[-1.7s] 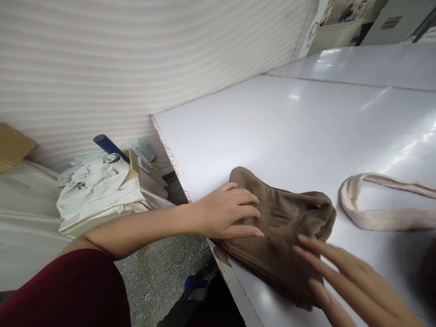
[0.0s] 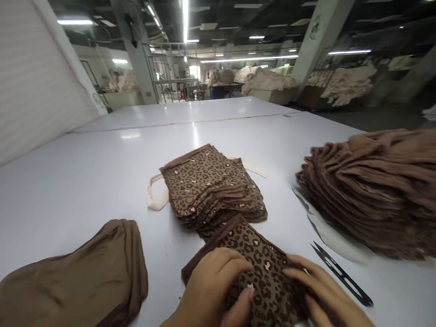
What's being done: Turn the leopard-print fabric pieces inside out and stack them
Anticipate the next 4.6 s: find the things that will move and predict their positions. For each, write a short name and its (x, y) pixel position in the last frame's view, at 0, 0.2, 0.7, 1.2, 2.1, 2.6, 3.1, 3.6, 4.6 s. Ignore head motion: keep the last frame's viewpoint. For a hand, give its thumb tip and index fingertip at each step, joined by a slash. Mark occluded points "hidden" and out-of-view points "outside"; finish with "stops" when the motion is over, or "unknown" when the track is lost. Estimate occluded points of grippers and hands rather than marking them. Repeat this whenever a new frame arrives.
leopard-print fabric piece: (249, 271) (251, 287) (245, 288) (246, 292) (245, 300) (247, 301) (250, 306) (253, 312) (265, 324)
left hand: (248, 292)/(255, 269) (254, 298)/(254, 263) (287, 296)/(282, 287) (284, 298)/(289, 307) (285, 318)/(288, 321) (292, 322)/outside outside (296, 318)/outside outside
right hand: (306, 290)/(289, 271) (320, 276)/(317, 269) (311, 292)/(308, 303) (297, 299)/(297, 301) outside (303, 325)/outside outside outside/(303, 325) outside

